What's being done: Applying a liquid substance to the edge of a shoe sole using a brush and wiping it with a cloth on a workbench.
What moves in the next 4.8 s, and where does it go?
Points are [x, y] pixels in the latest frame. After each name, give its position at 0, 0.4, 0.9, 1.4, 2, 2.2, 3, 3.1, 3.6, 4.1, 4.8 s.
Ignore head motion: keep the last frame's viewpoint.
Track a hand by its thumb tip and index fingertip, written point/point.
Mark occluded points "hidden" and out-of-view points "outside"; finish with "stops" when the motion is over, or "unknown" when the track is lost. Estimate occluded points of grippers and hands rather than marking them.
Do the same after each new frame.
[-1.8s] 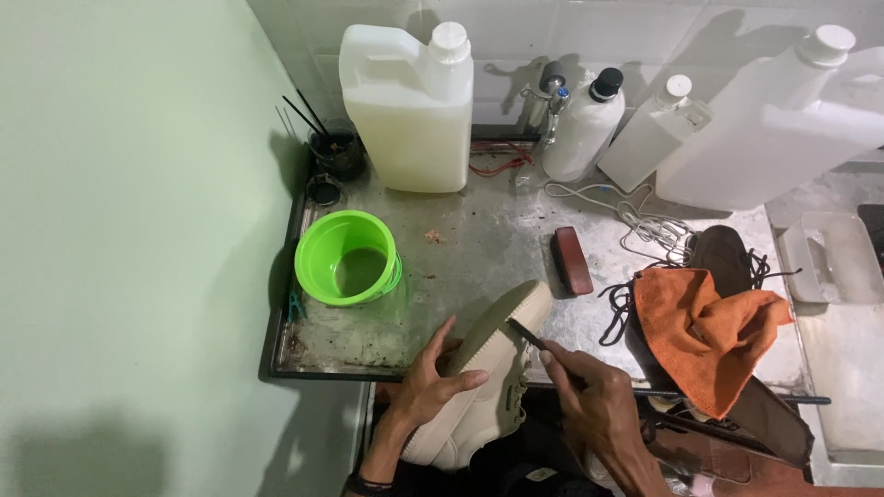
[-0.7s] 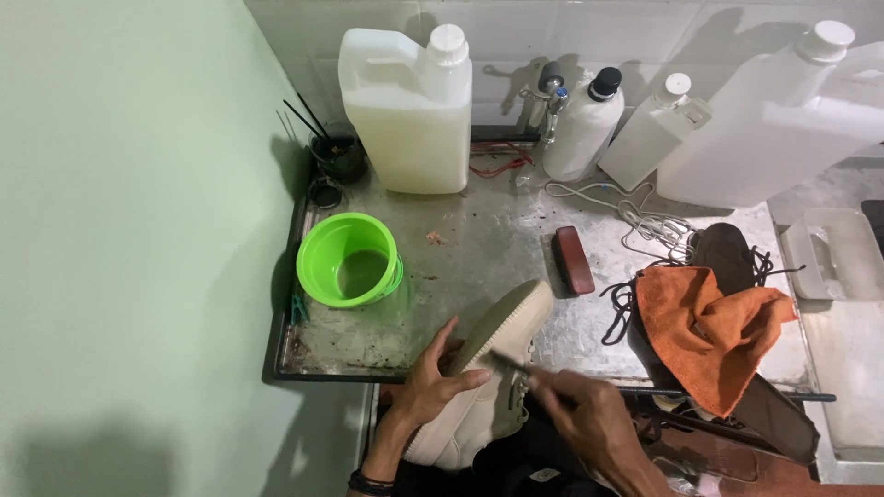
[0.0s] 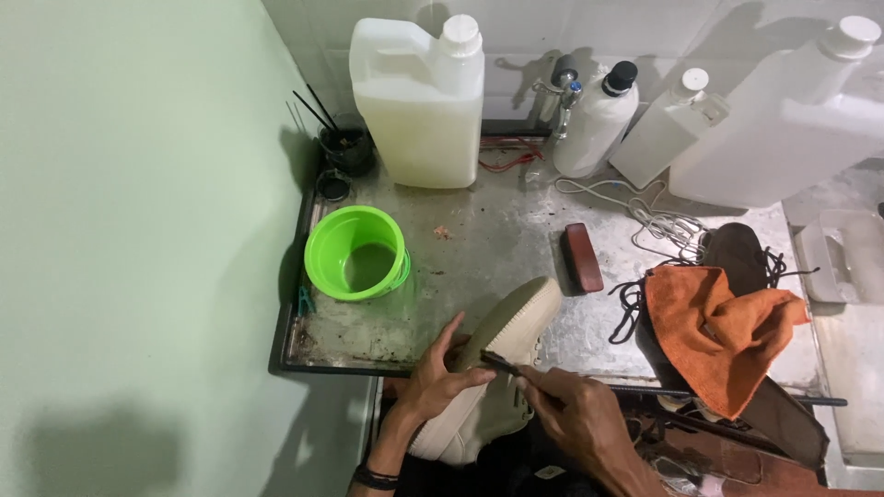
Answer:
small black brush: [517, 370] [544, 341] [544, 344] [535, 347] [532, 353] [529, 359] [533, 369] [537, 355] [540, 340] [553, 331] [537, 342]
right hand: [524, 385]/[516, 363] [548, 358]/[546, 338] [554, 363]/[549, 344] [547, 365]/[539, 345] [542, 369]/[536, 350] [546, 377]/[532, 359] [542, 389]/[533, 365] [558, 373]/[538, 350] [550, 359]/[542, 339] [554, 345]/[552, 326] [549, 359]/[539, 362]

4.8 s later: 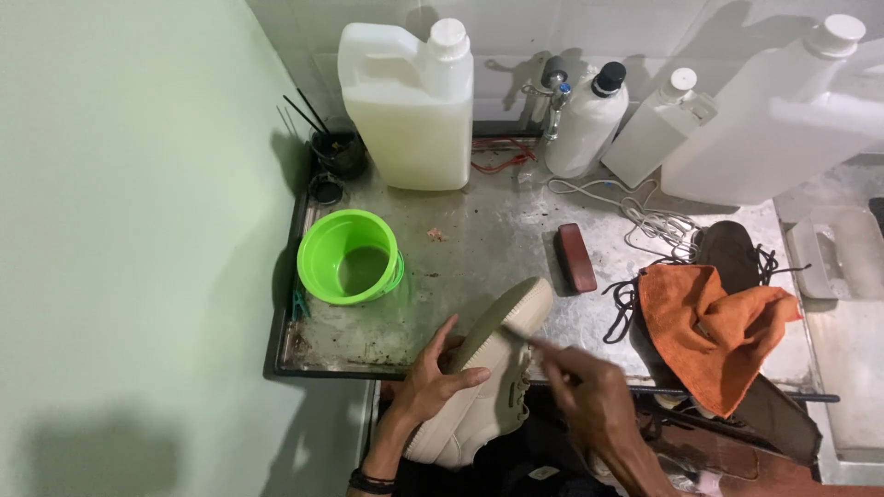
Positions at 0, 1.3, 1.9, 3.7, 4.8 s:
beige sneaker: [483, 376] [492, 359] [499, 346] [488, 382] [496, 396]
small black brush: [536, 345] [566, 380] [471, 392] [852, 299] [389, 256]
orange cloth: [713, 329] [528, 422] [455, 404] [765, 314] [794, 327]
left hand: [484, 372]/[459, 314] [489, 387]/[467, 311] [477, 363]/[465, 310] [487, 406]/[465, 311] [519, 376]/[503, 311]
right hand: [548, 362]/[538, 365] [574, 406]/[570, 401] [476, 380]/[489, 371] [800, 304]/[810, 306] [424, 259]/[409, 257]

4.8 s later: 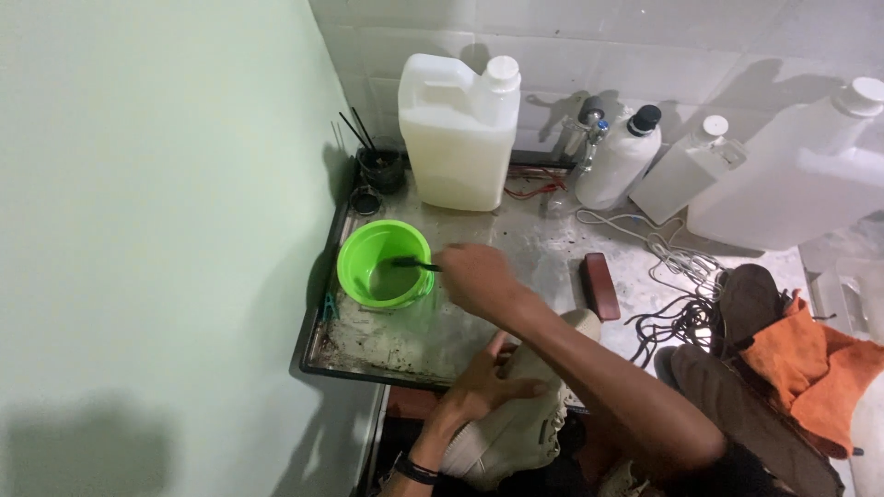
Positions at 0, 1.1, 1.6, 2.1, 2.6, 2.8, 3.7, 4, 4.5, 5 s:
small black brush: [423, 265] [384, 258] [389, 252] [502, 267] [588, 389] [592, 380] [580, 381] [593, 376] [590, 378] [578, 386]
left hand: [544, 388]/[527, 327] [532, 386]/[513, 328] [533, 388]/[515, 334] [521, 386]/[497, 315] [536, 381]/[509, 314] [550, 388]/[517, 318] stops
right hand: [456, 271]/[442, 268] [401, 246]/[405, 256] [411, 262]/[424, 274] [520, 289]/[516, 298] [602, 417]/[595, 402] [594, 415]/[594, 383] [588, 406]/[587, 379] [596, 405]/[592, 386] [595, 400]/[592, 373] [592, 406]/[585, 385]

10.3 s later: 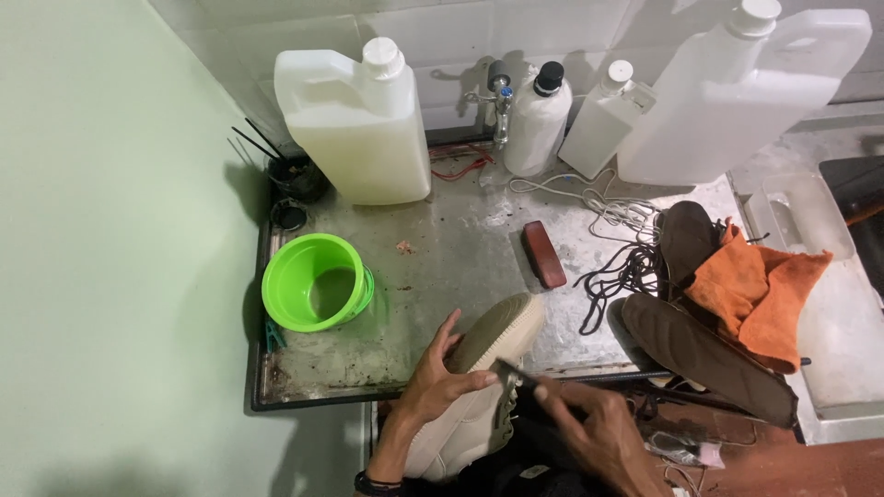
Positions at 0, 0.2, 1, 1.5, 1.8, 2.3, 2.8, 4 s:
small black brush: [532, 382] [533, 383] [524, 371] [535, 358] [546, 351] [537, 353] [540, 353] [532, 357]
right hand: [545, 392]/[537, 378] [548, 390]/[544, 375] [532, 386]/[525, 369] [541, 378]/[535, 363] [548, 373]/[546, 363] [538, 376]/[535, 361] [543, 376]/[538, 362] [532, 378]/[528, 360]

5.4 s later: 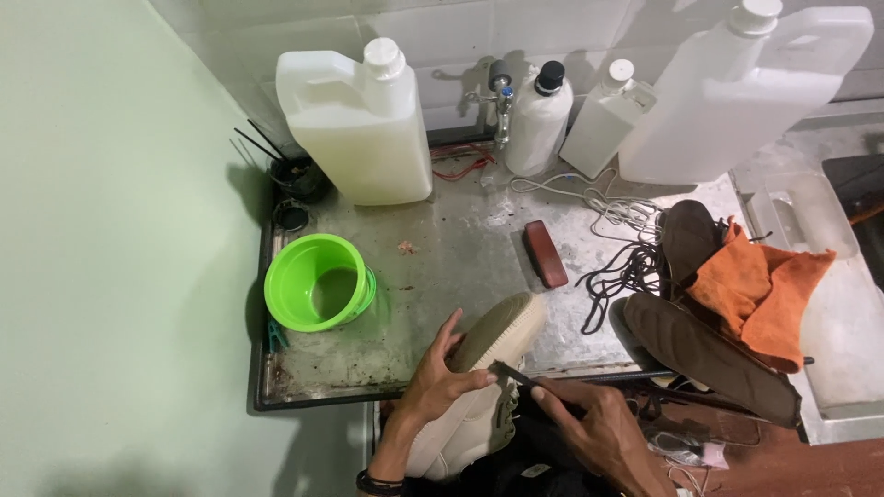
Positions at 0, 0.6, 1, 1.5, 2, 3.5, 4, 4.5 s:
small black brush: [530, 382] [547, 362] [540, 367] [542, 354] [542, 351] [532, 357] [534, 357] [522, 365]
right hand: [544, 387]/[538, 374] [553, 379]/[549, 368] [543, 384]/[540, 371] [544, 379]/[538, 368] [544, 374]/[539, 365] [532, 371]/[531, 358] [535, 371]/[531, 357] [527, 375]/[524, 365]

